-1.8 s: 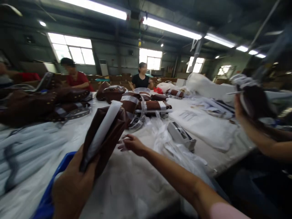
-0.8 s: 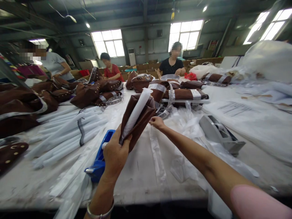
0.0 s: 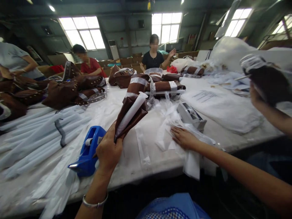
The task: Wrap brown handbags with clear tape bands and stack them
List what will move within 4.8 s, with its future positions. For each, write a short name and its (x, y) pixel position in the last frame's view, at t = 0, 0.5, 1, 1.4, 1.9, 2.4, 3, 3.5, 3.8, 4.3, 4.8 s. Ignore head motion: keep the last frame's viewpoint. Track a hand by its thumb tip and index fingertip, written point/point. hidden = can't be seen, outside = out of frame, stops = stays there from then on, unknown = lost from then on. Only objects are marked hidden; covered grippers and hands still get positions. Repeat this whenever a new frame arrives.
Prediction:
brown leather handbag: (130, 117) (133, 118) (135, 120) (131, 138) (132, 146) (130, 146) (129, 142) (127, 141) (129, 139) stops
clear plastic band: (143, 147) (143, 147) (143, 147) (143, 147) (143, 147) (143, 147) (136, 121) (138, 134) (145, 133) stops
left hand: (121, 133)/(115, 121) (122, 135)/(119, 120) (123, 138)/(122, 123) (129, 153)/(137, 140) (134, 160)/(143, 151) (136, 160)/(143, 150) (130, 156)/(139, 146) (131, 154)/(139, 144) (130, 152)/(139, 143) (131, 153)/(139, 143) (143, 150)/(150, 139)
right hand: (173, 138)/(170, 132) (166, 144)/(163, 142) (173, 142)/(170, 140) (161, 154)/(159, 158) (138, 124)/(141, 124) (137, 126)/(139, 123) (138, 116)/(140, 117) (148, 135)/(142, 131) (152, 138)/(147, 127) (154, 144)/(145, 142) (156, 148)/(146, 146)

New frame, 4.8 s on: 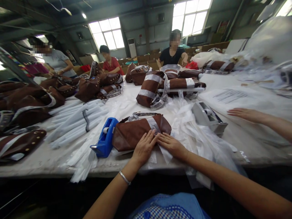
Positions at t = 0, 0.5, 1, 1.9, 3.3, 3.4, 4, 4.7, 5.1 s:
clear plastic band: (156, 129) (155, 129) (155, 129) (158, 137) (157, 131) (157, 132) (158, 138) (157, 138) (156, 141)
left hand: (151, 144)/(159, 135) (151, 144)/(158, 136) (151, 144)/(158, 136) (152, 144)/(160, 138) (153, 144)/(159, 137) (154, 144)/(160, 138) (153, 146)/(163, 142) (154, 145)/(162, 140) (154, 145)/(160, 138)
right hand: (164, 144)/(154, 140) (158, 173)/(153, 164) (155, 162)/(154, 163) unknown

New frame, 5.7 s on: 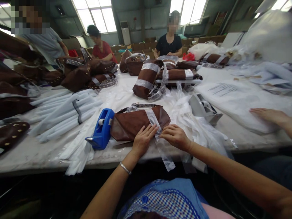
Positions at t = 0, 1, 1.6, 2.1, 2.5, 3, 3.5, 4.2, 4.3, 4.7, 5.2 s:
clear plastic band: (156, 131) (156, 130) (156, 128) (156, 130) (155, 125) (153, 121) stops
left hand: (150, 135)/(158, 128) (150, 136)/(159, 129) (150, 136)/(158, 129) (150, 136)/(158, 130) (153, 138)/(157, 131) (151, 139)/(156, 134) (151, 136)/(156, 131) (153, 130)/(152, 121) stops
right hand: (163, 135)/(159, 137) (170, 157)/(163, 156) (175, 160)/(167, 161) (177, 167)/(169, 166) (173, 140)/(165, 141) (155, 115)/(152, 115) (150, 113)/(151, 113) (160, 107)/(158, 104) (175, 104)/(173, 102) (211, 105)/(209, 111) (226, 104)/(224, 106)

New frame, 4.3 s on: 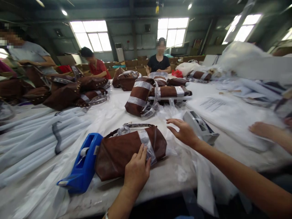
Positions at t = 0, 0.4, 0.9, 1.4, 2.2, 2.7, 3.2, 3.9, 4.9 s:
brown leather handbag: (130, 152) (127, 154) (126, 154) (126, 154) (125, 155) (128, 152) (130, 152) (130, 152) (133, 150)
left hand: (147, 158)/(146, 147) (147, 157)/(147, 147) (147, 157)/(147, 147) (148, 158)/(147, 146) (147, 157)/(145, 144) (146, 159)/(143, 146) (147, 159)/(144, 147) (147, 160)/(146, 149) (114, 179)/(122, 163)
right hand: (169, 126)/(167, 123) (206, 125)/(205, 131) (222, 127)/(220, 127) (230, 149)/(225, 151) (221, 146)/(214, 144) (148, 142)/(152, 141) (142, 140)/(144, 133) (138, 140)/(134, 131) (143, 176)/(139, 178)

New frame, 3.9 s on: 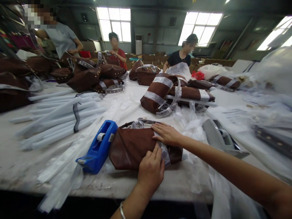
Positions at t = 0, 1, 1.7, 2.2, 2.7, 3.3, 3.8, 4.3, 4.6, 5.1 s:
brown leather handbag: (144, 147) (148, 146) (147, 141) (148, 133) (147, 133) (145, 125) (151, 124) (161, 147) (160, 151) (160, 150)
clear plastic band: (163, 149) (162, 147) (162, 135) (160, 123) (158, 121) (151, 113) (157, 113) (179, 146) (182, 156) (178, 152)
clear plastic band: hidden hidden hidden (182, 150) (171, 163) (162, 164) (158, 170) (155, 195) (154, 191) (154, 191)
left hand: (162, 160)/(161, 149) (126, 171)/(136, 157) (129, 162)/(138, 152) (130, 155)/(135, 141) (130, 153)/(132, 139) (127, 147)/(124, 135) (129, 146)/(128, 135) (143, 165)/(153, 159) (146, 170)/(155, 164) (147, 171)/(154, 164)
right hand: (153, 138)/(150, 127) (159, 176)/(152, 176) (157, 179)/(155, 168) (188, 167)/(183, 167) (174, 168)/(174, 154) (154, 153)/(151, 142) (139, 145)/(136, 138) (154, 188)/(150, 179) (151, 128)/(144, 129) (143, 129)/(141, 132)

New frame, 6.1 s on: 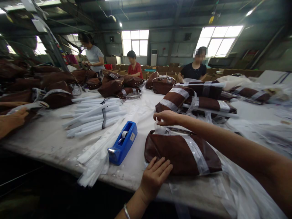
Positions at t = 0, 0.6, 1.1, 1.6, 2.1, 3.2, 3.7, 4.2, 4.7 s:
clear plastic band: (197, 155) (200, 160) (202, 163) (200, 155) (200, 157) (201, 157) (201, 158) (200, 157) (199, 150)
clear plastic band: (160, 128) (158, 127) (160, 124) (161, 147) (162, 149) (163, 161) (164, 160) (167, 161) (166, 156)
left hand: (165, 170)/(173, 166) (164, 170)/(173, 166) (166, 172)/(174, 168) (166, 175)/(165, 165) (155, 174)/(171, 165) (165, 176)/(170, 166) (164, 175)/(173, 169) (162, 180)/(171, 175) (170, 178)/(169, 176)
right hand: (158, 124)/(155, 121) (156, 129)/(159, 127) (156, 125)/(156, 125) (169, 166)/(160, 164) (189, 211)/(178, 198) outside outside (195, 211)/(180, 205) (172, 151)/(166, 151)

